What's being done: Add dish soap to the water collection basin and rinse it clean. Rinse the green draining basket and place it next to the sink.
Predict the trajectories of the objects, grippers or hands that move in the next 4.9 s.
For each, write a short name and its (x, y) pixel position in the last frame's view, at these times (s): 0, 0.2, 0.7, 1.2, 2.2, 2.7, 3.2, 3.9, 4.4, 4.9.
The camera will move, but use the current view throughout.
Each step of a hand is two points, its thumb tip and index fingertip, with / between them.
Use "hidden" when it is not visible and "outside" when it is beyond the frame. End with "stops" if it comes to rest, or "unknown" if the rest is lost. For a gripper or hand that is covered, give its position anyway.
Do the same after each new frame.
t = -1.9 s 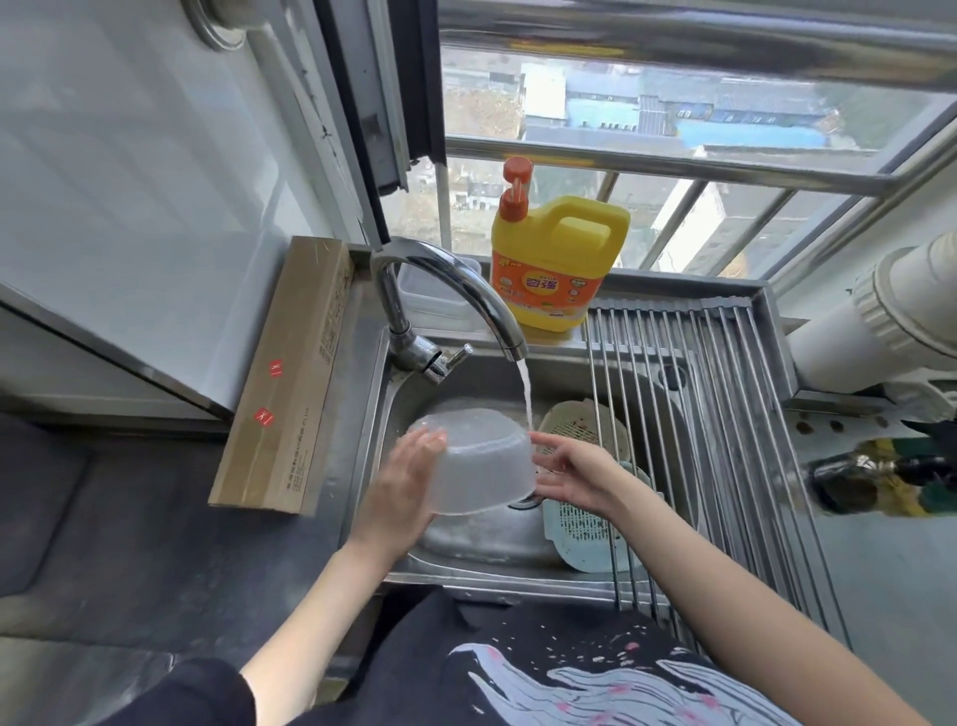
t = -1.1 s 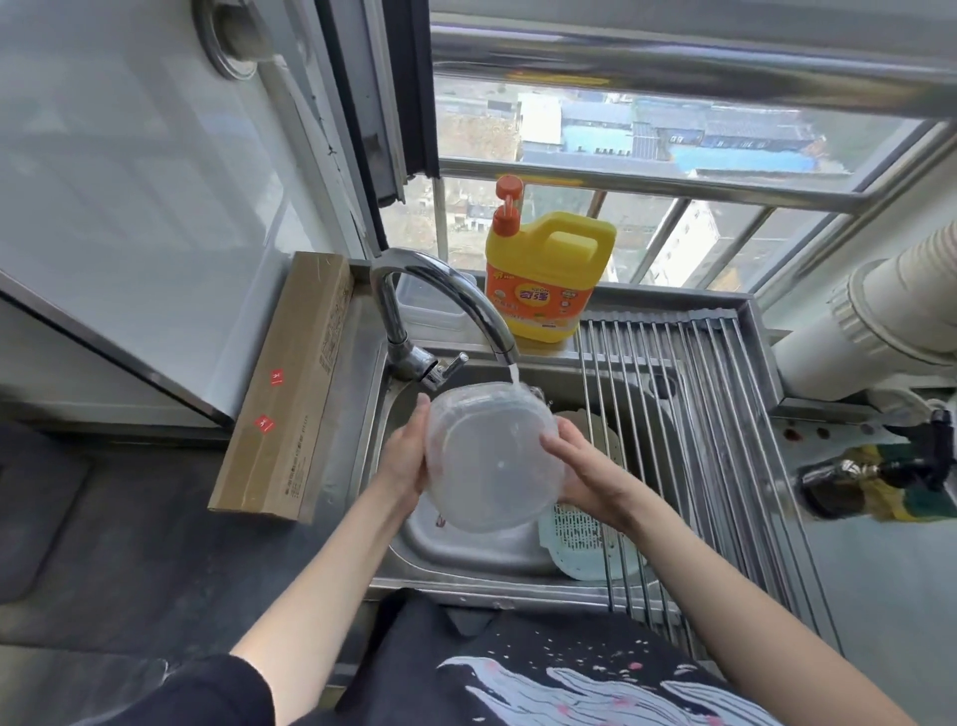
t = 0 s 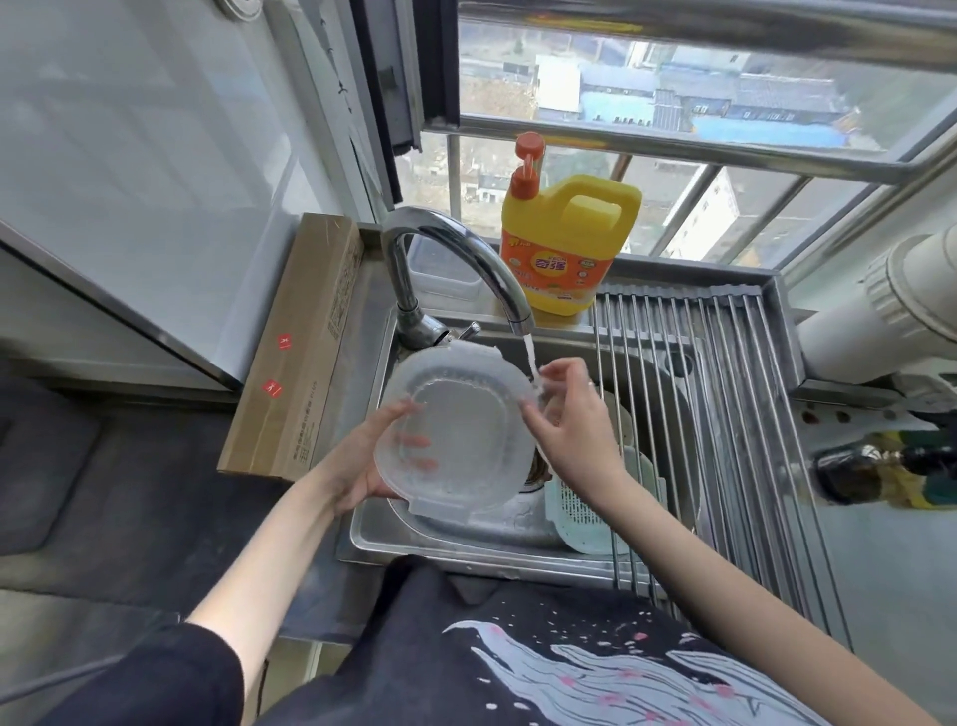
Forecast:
translucent plastic basin: (458, 428) (470, 423) (476, 398) (556, 376) (545, 448) (606, 444) (691, 314) (668, 333) stops
left hand: (412, 401)/(433, 409) (435, 391)/(444, 400) (427, 390)/(440, 393) (540, 427)/(543, 425) (482, 408)/(505, 423) (544, 413)/(553, 427) (660, 292)/(657, 312) (625, 319)/(617, 321) (523, 453)/(524, 444) (542, 494)/(538, 476)
right hand: (522, 395)/(541, 375) (489, 434)/(490, 386) (461, 484)/(448, 451) (580, 357)/(622, 335) (587, 444)/(594, 416) (664, 426)/(661, 417) (757, 290)/(722, 303) (725, 314)/(738, 306) (577, 450)/(555, 416) (561, 455)/(564, 442)

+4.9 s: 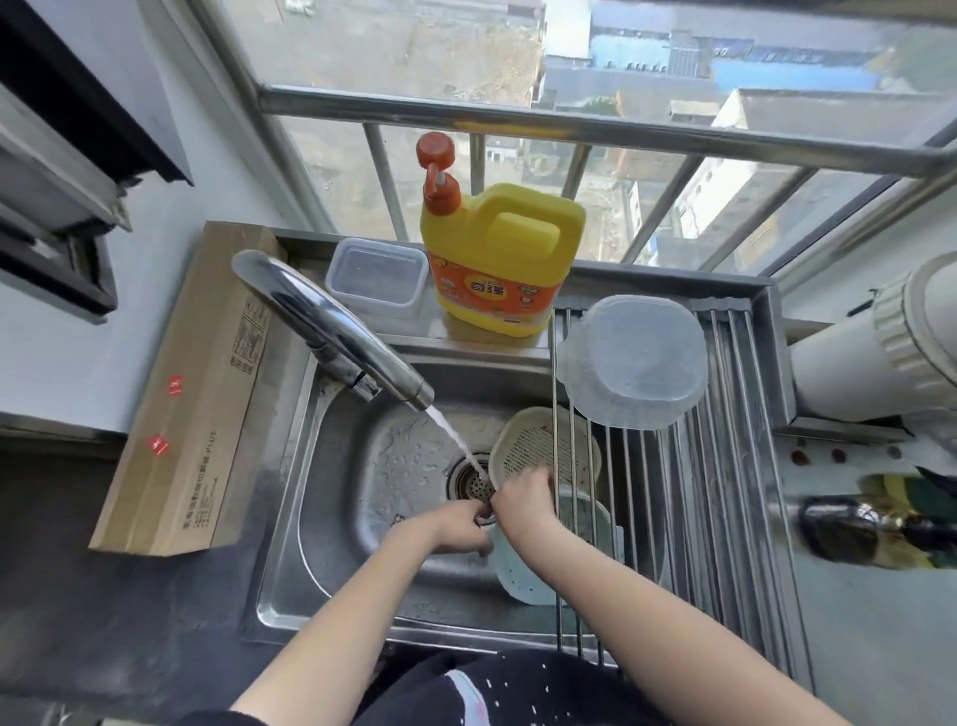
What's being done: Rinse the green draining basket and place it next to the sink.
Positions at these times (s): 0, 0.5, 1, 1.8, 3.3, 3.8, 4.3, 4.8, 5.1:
green draining basket: (552, 546) (462, 518) (460, 451) (384, 486) (383, 466) (448, 442) (443, 407) (474, 407) (452, 405)
left hand: (486, 546)/(489, 518) (400, 516)/(419, 489) (414, 501)/(426, 470) (331, 474)/(317, 470) (270, 492)/(342, 436) (402, 452)/(419, 449) (443, 477)/(441, 451) (428, 475)/(416, 429) (424, 455)/(418, 433)
right hand: (514, 497)/(520, 478) (448, 474)/(442, 445) (492, 417)/(490, 397) (418, 421)/(424, 412) (426, 376)/(413, 379) (518, 354)/(474, 383) (533, 358)/(491, 358) (561, 390)/(527, 396) (534, 389)/(505, 395)

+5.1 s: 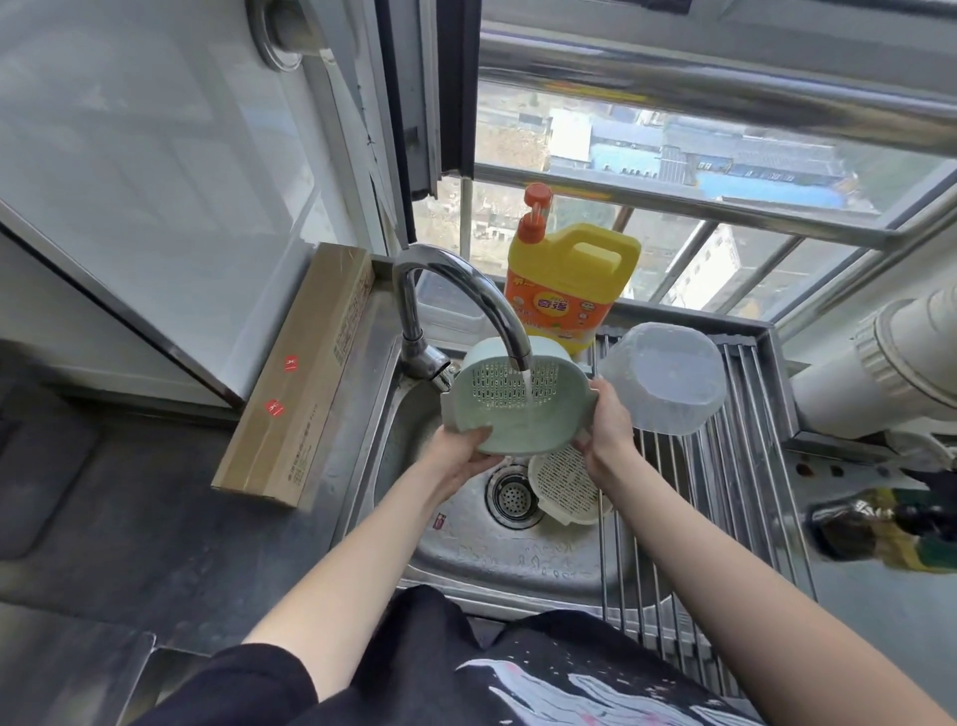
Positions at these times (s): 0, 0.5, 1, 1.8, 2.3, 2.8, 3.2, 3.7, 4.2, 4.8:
green draining basket: (517, 397) (498, 404) (480, 428) (496, 409) (497, 411) (516, 420) (520, 443) (521, 418) (518, 413) (534, 417)
left hand: (493, 435)/(482, 422) (449, 447)/(439, 431) (450, 488)/(444, 448) (461, 471)/(454, 425) (475, 481)/(489, 452) (489, 492)/(505, 465) (484, 510)/(497, 488) (471, 464)/(469, 427) (504, 455)/(511, 458) (505, 466)/(503, 457)
right hand: (590, 382)/(568, 385) (576, 390)/(542, 401) (548, 438)/(533, 400) (500, 448)/(492, 395) (485, 431)/(480, 405) (488, 447)/(480, 429) (504, 473)/(464, 448) (525, 447)/(550, 397) (560, 469)/(548, 472) (534, 496)/(511, 447)

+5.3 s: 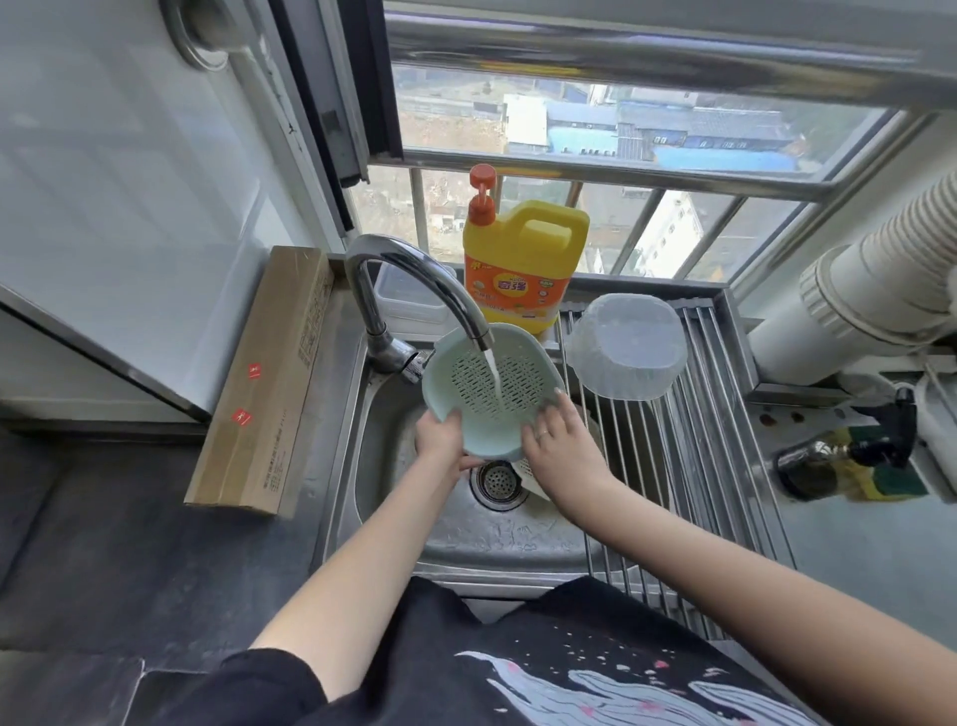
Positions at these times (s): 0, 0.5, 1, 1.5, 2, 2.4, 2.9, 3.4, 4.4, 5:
green draining basket: (493, 391) (511, 401) (566, 377) (478, 425) (485, 413) (505, 404) (489, 394) (496, 394) (463, 409) (480, 415)
left hand: (459, 411)/(453, 406) (493, 432)/(490, 424) (523, 447)/(525, 429) (411, 409)/(456, 423) (420, 382)/(459, 381) (460, 362)/(487, 367) (437, 365)/(461, 376) (438, 381)/(470, 391) (436, 378)/(435, 434) (453, 375)/(462, 423)
right hand: (539, 456)/(529, 408) (513, 449)/(497, 406) (480, 401)/(506, 370) (524, 382)/(503, 389) (532, 381)/(502, 389) (550, 386)/(526, 391) (536, 362)/(520, 375) (525, 447)/(540, 340) (470, 350)/(476, 370) (499, 351)/(490, 356)

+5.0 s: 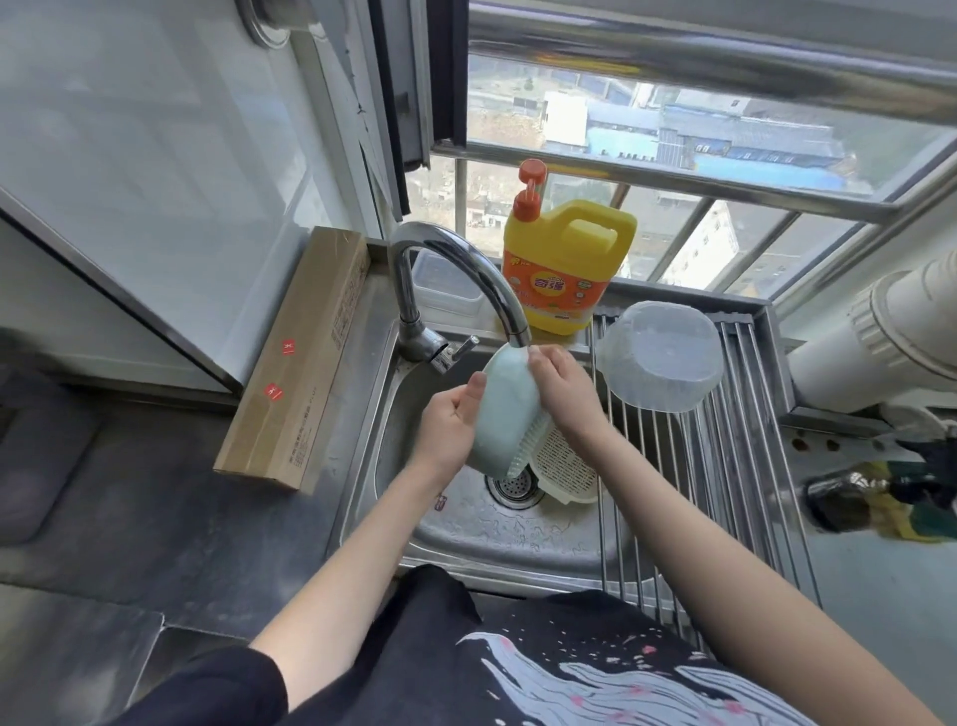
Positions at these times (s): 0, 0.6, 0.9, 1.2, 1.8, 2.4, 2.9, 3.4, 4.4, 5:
green draining basket: (508, 412) (475, 423) (493, 439) (512, 414) (494, 446) (472, 426) (461, 389) (502, 409) (504, 390) (518, 404)
left hand: (486, 369)/(490, 418) (418, 375)/(445, 396) (472, 341)/(475, 377) (469, 340)/(484, 365) (467, 372)/(466, 405) (417, 381)/(460, 390) (406, 376)/(443, 371) (439, 386)/(483, 385) (517, 449)/(526, 436) (485, 459)/(500, 425)
right hand: (533, 349)/(521, 354) (497, 351)/(494, 385) (484, 335)/(511, 380) (534, 325)/(524, 369) (497, 352)/(499, 374) (472, 345)/(499, 377) (517, 333)/(506, 392) (535, 383)/(517, 404) (581, 359)/(534, 369) (553, 401)/(552, 367)

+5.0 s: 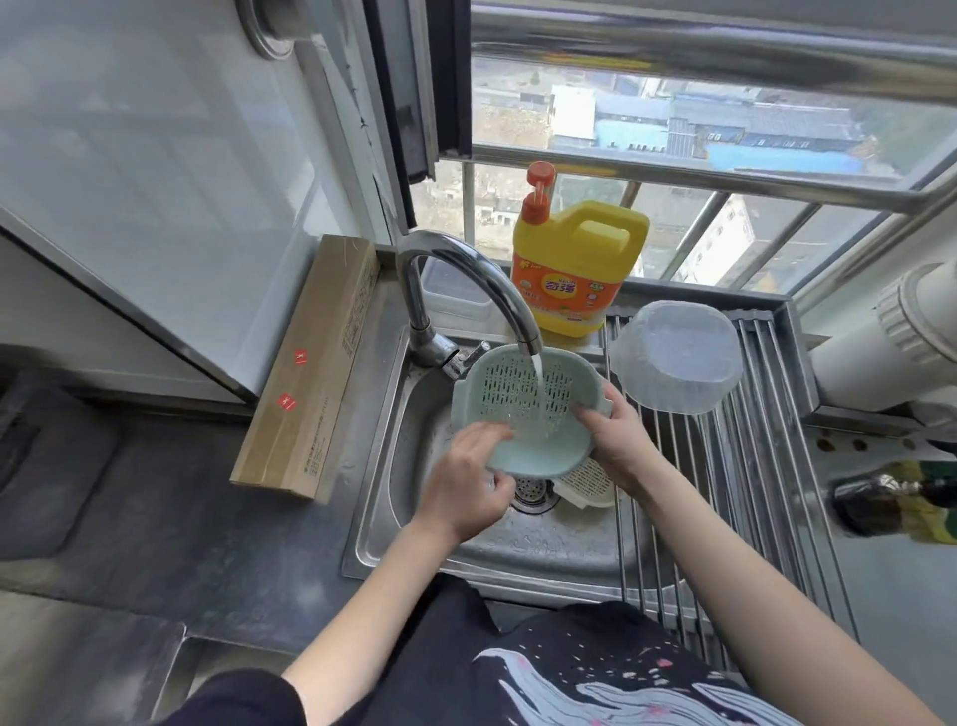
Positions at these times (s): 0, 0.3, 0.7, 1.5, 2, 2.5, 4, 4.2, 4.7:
green draining basket: (531, 410) (526, 427) (533, 411) (532, 387) (574, 359) (534, 405) (677, 467) (694, 466) (713, 459)
left hand: (499, 467)/(513, 432) (489, 432)/(458, 420) (491, 459)/(492, 419) (527, 454)/(535, 425) (546, 418)/(551, 391) (517, 455)/(499, 414) (639, 496)/(618, 469) (667, 485)/(626, 458) (578, 484)/(550, 463)
right hand: (566, 406)/(565, 372) (565, 411)/(569, 375) (553, 453)/(540, 381) (579, 422)/(571, 386) (568, 433)/(553, 391) (589, 439)/(562, 427) (703, 429)/(709, 422) (730, 442)/(733, 431) (646, 450)/(635, 435)

